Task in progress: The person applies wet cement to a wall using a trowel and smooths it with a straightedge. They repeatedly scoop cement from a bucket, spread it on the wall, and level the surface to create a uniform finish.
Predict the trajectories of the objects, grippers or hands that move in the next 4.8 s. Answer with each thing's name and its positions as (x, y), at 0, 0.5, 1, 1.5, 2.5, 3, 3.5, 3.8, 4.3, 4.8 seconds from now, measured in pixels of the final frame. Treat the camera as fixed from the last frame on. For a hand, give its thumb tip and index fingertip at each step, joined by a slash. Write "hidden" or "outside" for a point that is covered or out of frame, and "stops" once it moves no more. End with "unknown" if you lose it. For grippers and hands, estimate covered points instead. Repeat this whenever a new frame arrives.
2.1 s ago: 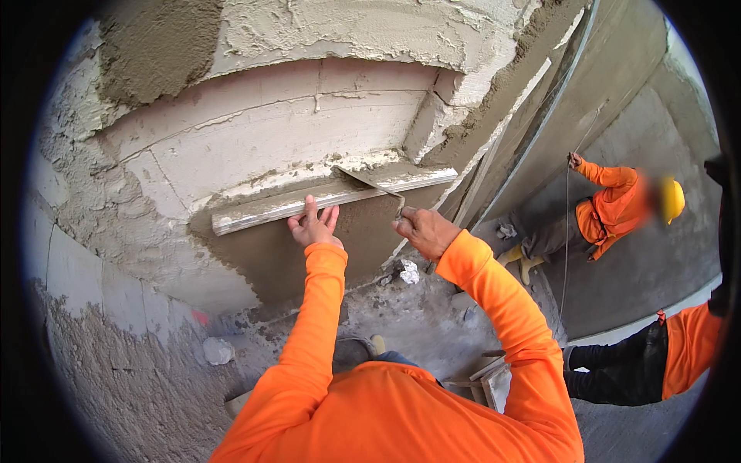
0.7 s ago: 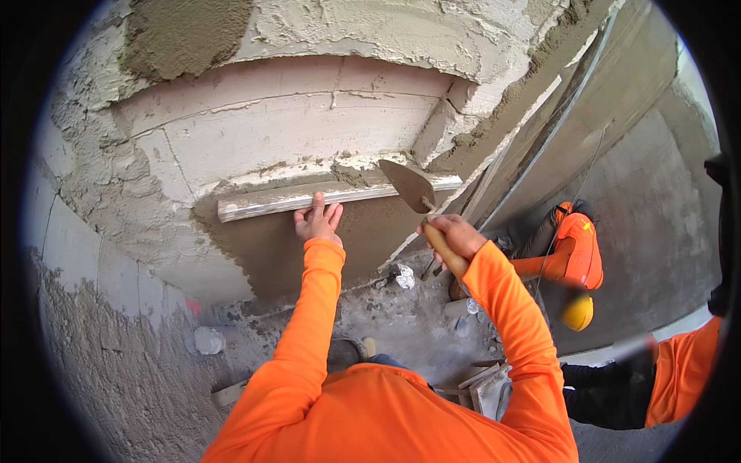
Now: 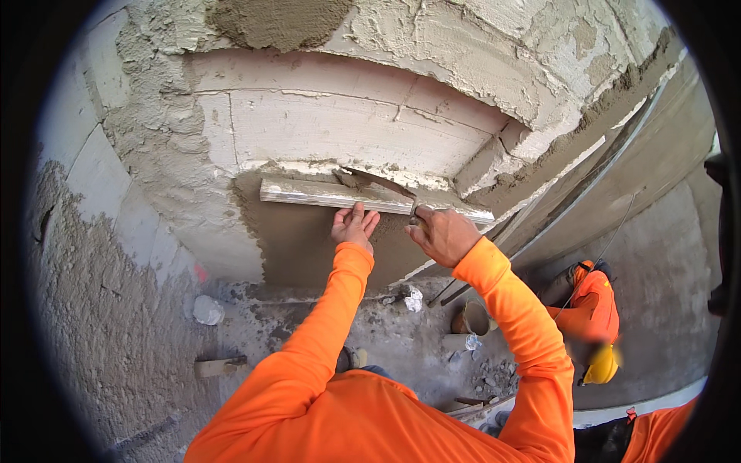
pointed trowel with wooden handle: (394, 189) (400, 220) (384, 217) (429, 224) (333, 184) (320, 204) (303, 201) (321, 215) (371, 214) (420, 220)
left hand: (359, 202)/(353, 208) (358, 205)/(353, 210) (354, 210)/(349, 208) (357, 204)/(352, 209) (361, 208)/(356, 208) (352, 211)/(361, 210) (345, 226)/(352, 213) (357, 213)/(359, 207) (356, 211)/(351, 213) (358, 204)/(354, 208)
right hand: (413, 229)/(424, 219) (423, 255)/(430, 235) (400, 261)/(412, 245) (446, 232)/(438, 255) (370, 223)/(375, 208) (346, 252)/(350, 224) (323, 257)/(332, 234) (342, 262)/(351, 239) (385, 260)/(395, 243) (428, 260)/(429, 263)

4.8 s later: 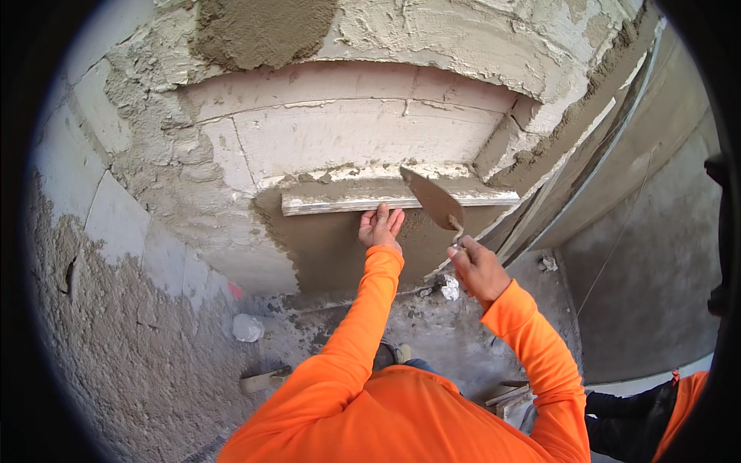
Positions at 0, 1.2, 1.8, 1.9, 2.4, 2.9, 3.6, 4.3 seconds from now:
pointed trowel with wooden handle: (446, 212) (301, 238) (458, 279) (463, 285) (473, 297) (478, 290) (493, 299) (434, 322)
long cement-stained straightedge: (401, 199) (400, 197) (403, 199) (404, 199) (372, 211) (377, 233) (393, 185) (302, 294)
left hand: (382, 204)/(378, 208) (378, 209)/(379, 209) (375, 195)/(372, 205) (374, 191)/(370, 203) (316, 217)/(314, 224) (320, 242)/(318, 245) (340, 180)/(332, 188) (237, 314)/(239, 312)
right hand: (459, 251)/(460, 253) (331, 241)/(331, 265) (487, 304)/(468, 320) (491, 311)/(472, 326) (496, 320)/(479, 334) (495, 311)/(484, 323) (506, 320)/(495, 329) (441, 346)/(443, 344)

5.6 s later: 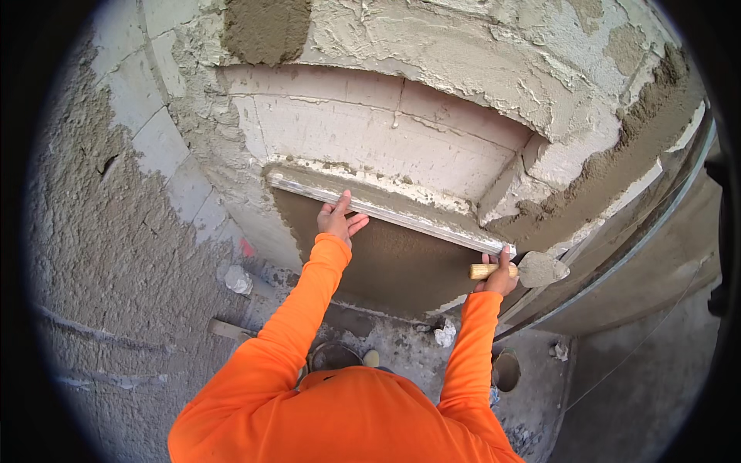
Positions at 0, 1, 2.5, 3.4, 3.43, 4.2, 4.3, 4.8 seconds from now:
pointed trowel with wooden handle: (533, 270) (558, 300) (543, 278) (396, 253) (393, 251) (367, 206) (350, 204) (358, 317)
long cement-stained straightedge: (391, 213) (445, 247) (413, 203) (229, 319) (227, 320) (225, 328) (226, 328) (228, 335)
left hand: (347, 191)/(343, 202) (420, 235)/(414, 243) (369, 182)/(359, 186) (212, 317)/(208, 319) (210, 319)/(205, 319) (199, 326)/(193, 327) (201, 326)/(195, 326) (211, 333)/(208, 337)
right hand: (507, 249)/(509, 258) (542, 276)/(540, 285) (523, 249)/(529, 263) (379, 266)/(370, 271) (374, 261)/(365, 265) (345, 211)/(335, 215) (328, 217)/(319, 224) (358, 331)/(365, 336)

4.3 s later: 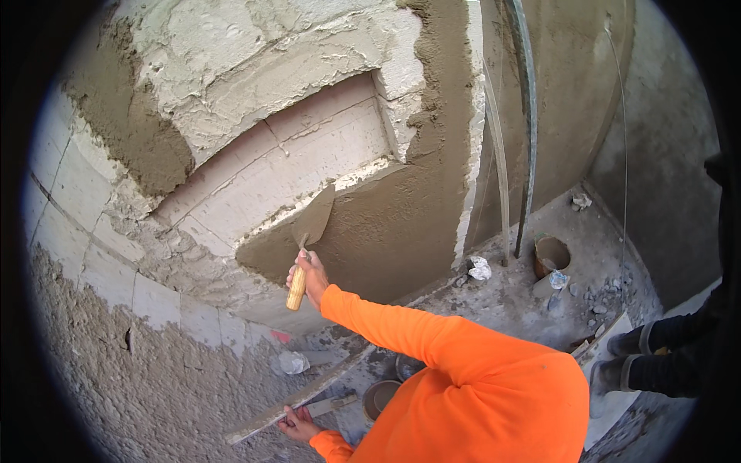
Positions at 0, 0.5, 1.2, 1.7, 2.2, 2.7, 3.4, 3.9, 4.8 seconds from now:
pointed trowel with wooden handle: (308, 230) (391, 307) (472, 322) (483, 331) (437, 319) (433, 330) (427, 344) (431, 345) (431, 354)
long cement-stained straightedge: (304, 396) (311, 401) (318, 412) (324, 431) outside outside (488, 449) (489, 451) (502, 441)
left hand: (283, 408)/(281, 413) (298, 410)/(298, 416) (308, 418)/(308, 421) (325, 436)/(319, 442) outside outside (494, 454)/(496, 459) (494, 457)/outside (509, 444)/(514, 447)
right hand: (301, 251)/(300, 261) (399, 316)/(409, 316) (477, 333)/(486, 327) (486, 341)/(494, 340) (454, 327)/(453, 318) (422, 357)/(417, 353) (442, 342)/(442, 338) (442, 344)/(441, 340) (437, 349)/(434, 348)

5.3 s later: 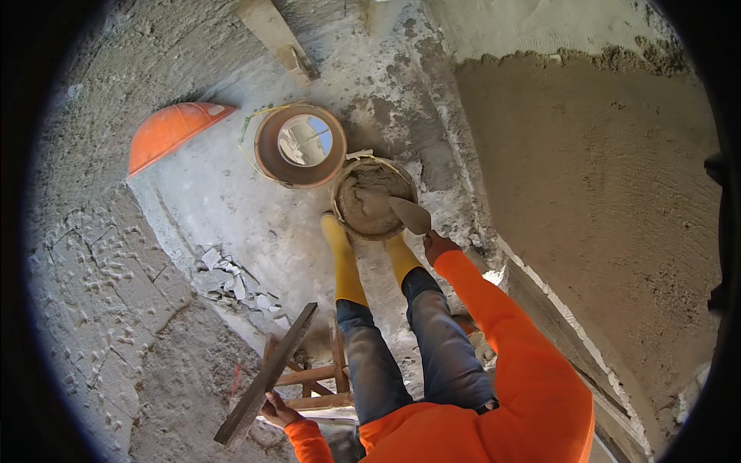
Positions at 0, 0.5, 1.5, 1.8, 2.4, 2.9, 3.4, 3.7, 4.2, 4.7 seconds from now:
pointed trowel with wooden handle: (417, 220) (391, 215) outside hidden (650, 440) hidden (641, 432) (659, 434) hidden hidden
long cement-stained straightedge: (269, 372) (257, 379) (265, 252) (290, 269) (261, 284) (264, 281) (256, 278) (251, 265) (239, 271) (243, 269)
left hand: (266, 392)/(262, 388) (253, 398)/(244, 395) (262, 264)/(236, 234) (285, 276)/(261, 249) (257, 294)/(227, 269) (260, 289)/(229, 264) (252, 283)/(220, 258) (245, 268)/(212, 240) (231, 271)/(201, 251) (234, 272)/(211, 255)
right hand: (424, 239)/(427, 233) (401, 239)/(404, 226) unknown

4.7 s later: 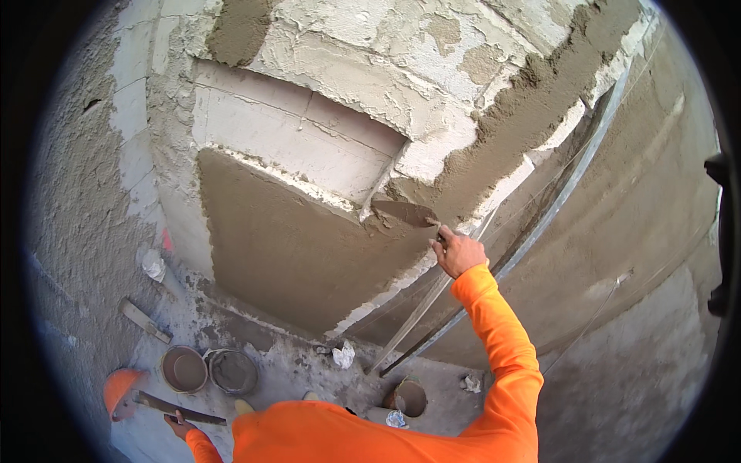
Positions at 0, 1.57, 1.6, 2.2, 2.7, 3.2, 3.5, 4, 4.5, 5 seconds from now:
pointed trowel with wooden handle: (418, 216) (261, 356) (258, 355) (250, 368) (241, 374) (300, 304) (371, 272) (469, 193) (452, 176) (445, 201)
long cement-stained straightedge: (179, 411) (195, 462) outside outside outside (222, 438) (181, 409) (184, 393) hidden hidden
left hand: (175, 410)/(164, 411) outside outside outside outside (188, 423)/(178, 428) (176, 393)/(165, 397) (172, 384)/(158, 386) unknown
right hand: (437, 244)/(446, 237) (277, 367)/(277, 358) (270, 365)/(270, 357) (259, 372)/(260, 367) (252, 380)/(252, 373) (312, 324)/(321, 317) (405, 289)/(415, 286) (492, 209)/(491, 222) (468, 207)/(478, 205) (461, 232)/(467, 233)

